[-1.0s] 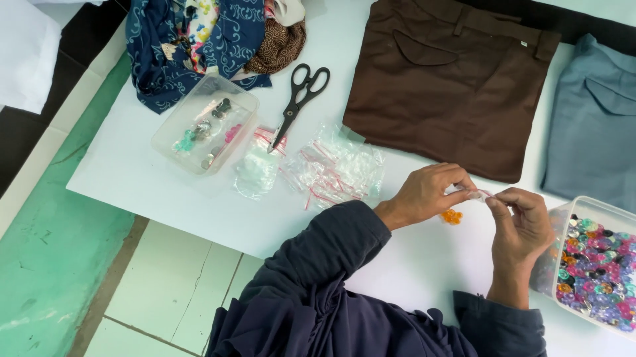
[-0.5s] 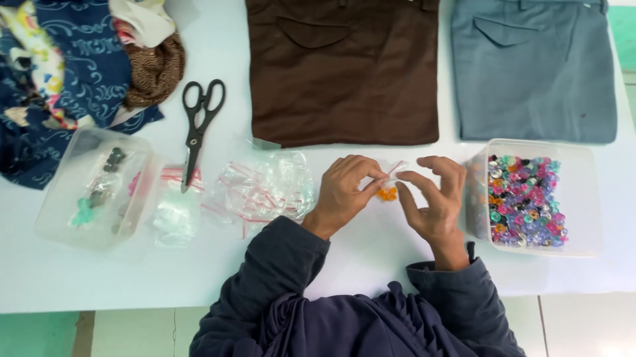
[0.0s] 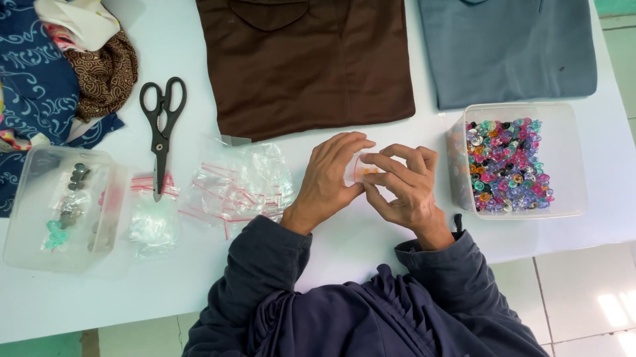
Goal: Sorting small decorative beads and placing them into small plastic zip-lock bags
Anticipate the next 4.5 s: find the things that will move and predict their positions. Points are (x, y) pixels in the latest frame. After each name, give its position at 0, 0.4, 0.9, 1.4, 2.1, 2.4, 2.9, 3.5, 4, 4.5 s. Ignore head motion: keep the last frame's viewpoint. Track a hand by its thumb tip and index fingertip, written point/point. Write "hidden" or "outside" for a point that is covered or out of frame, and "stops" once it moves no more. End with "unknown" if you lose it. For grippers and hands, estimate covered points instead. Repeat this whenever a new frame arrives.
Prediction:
small clear zip-lock bag: (359, 170) (349, 173) (348, 174) (350, 175) (342, 175) (351, 177) (348, 175) (346, 171) (351, 174) (352, 172)
orange bead: hidden hidden hidden (376, 166) (343, 171) (347, 173) (347, 171) hidden hidden hidden
orange bead: hidden hidden hidden hidden hidden (385, 174) (349, 174) hidden hidden hidden
left hand: (371, 178)/(372, 144) (367, 177)/(358, 159) (364, 177)/(358, 162) (365, 182)/(360, 164) (373, 178)/(355, 163) (374, 180)/(362, 167) (376, 189)/(361, 162) (367, 176)/(351, 162) (376, 187)/(359, 161) (366, 192)/(358, 156)
right hand: (365, 175)/(362, 180) (387, 183)/(377, 180) (381, 177)/(376, 171) (378, 169)/(377, 161) (377, 185)/(380, 175) (386, 181)/(388, 172) (382, 161)/(378, 152) (378, 174)/(380, 167) (360, 187)/(357, 181) (379, 175)/(373, 163)

